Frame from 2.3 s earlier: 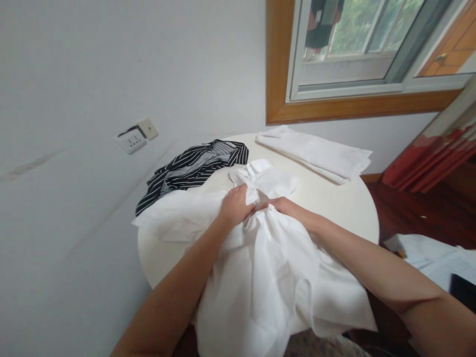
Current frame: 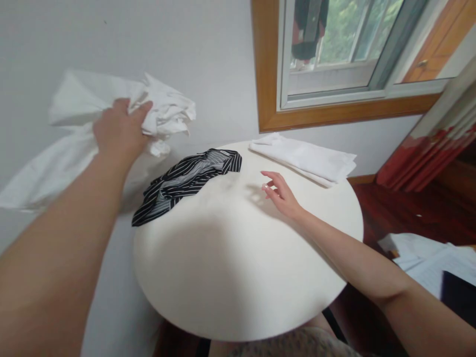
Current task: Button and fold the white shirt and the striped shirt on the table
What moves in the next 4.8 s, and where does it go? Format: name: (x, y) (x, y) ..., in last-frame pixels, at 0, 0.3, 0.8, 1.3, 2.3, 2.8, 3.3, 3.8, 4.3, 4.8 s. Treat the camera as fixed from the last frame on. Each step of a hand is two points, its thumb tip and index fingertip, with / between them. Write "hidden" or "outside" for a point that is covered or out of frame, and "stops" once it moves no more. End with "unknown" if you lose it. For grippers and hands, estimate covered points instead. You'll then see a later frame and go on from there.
white shirt: (97, 119) (162, 183) (160, 192) stops
white button-up shirt: (305, 157) (305, 157) (305, 157) (302, 157) (263, 192) (270, 211) (262, 204) (255, 217) (257, 234) (261, 235)
left hand: (169, 136)/(151, 111) (197, 183)/(185, 170) (226, 187)/(217, 166) (236, 196)/(238, 187) (229, 193)/(229, 183) (247, 209)/(249, 198) (282, 237)/(276, 225) (241, 198)/(238, 189) (247, 213)/(249, 207) (248, 240)/(244, 245)
right hand: (265, 188)/(261, 173) (264, 190)/(258, 176) (277, 177)/(274, 169) (317, 175)/(317, 171) (254, 213)/(255, 218) (272, 194)/(280, 191) (288, 200)/(276, 191) (264, 205)/(260, 202) (333, 281)/(303, 284) (284, 212)/(272, 204)

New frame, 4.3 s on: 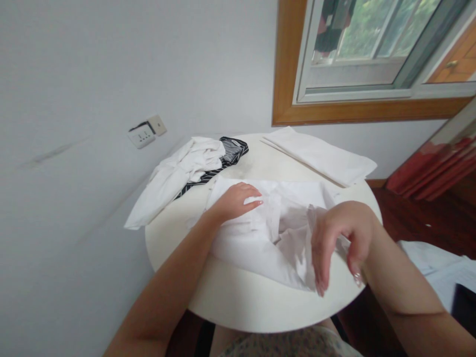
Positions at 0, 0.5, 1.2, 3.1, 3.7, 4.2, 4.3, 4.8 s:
white button-up shirt: (271, 226) (278, 227) (269, 245) (263, 233) (262, 237) (261, 239) (263, 239) (264, 250)
left hand: (261, 204)/(263, 198) (264, 231)/(259, 236) (261, 233)/(270, 215) (181, 164)/(180, 156) (262, 200)/(263, 187) (225, 178)/(227, 161) (240, 185)/(247, 168) (258, 205)/(256, 203)
right hand: (376, 281)/(332, 280) (300, 207)/(287, 197) (293, 205)/(289, 206) (351, 153)/(347, 150) (275, 208)/(272, 200) (311, 169)/(305, 165) (293, 182)/(288, 177) (285, 222)/(274, 214)

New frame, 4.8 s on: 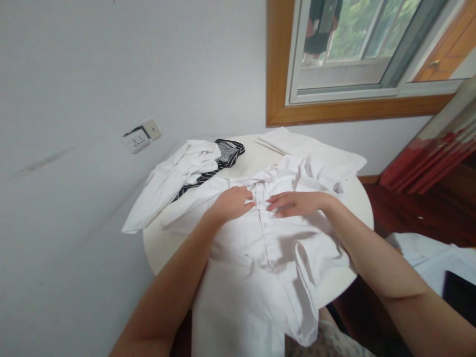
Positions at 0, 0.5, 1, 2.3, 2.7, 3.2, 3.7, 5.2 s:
white button-up shirt: (260, 246) (264, 255) stops
left hand: (255, 204)/(252, 202) (246, 195)/(241, 173) (249, 196)/(250, 187) (255, 194)/(260, 189) (256, 193)/(261, 192) (258, 196)/(260, 195) (259, 194)/(259, 195) (254, 189)/(258, 185)
right hand: (280, 219)/(269, 212) (277, 192)/(269, 175) (271, 200)/(268, 197) (268, 189)/(265, 189) (267, 187)/(267, 189) (266, 189)/(269, 192) (265, 192)/(269, 196) (283, 172)/(286, 175)

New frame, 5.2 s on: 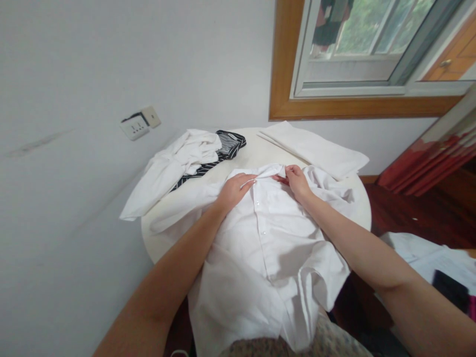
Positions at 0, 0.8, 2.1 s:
right hand: (284, 166)/(287, 170) (280, 169)/(285, 174) (264, 183)/(268, 191)

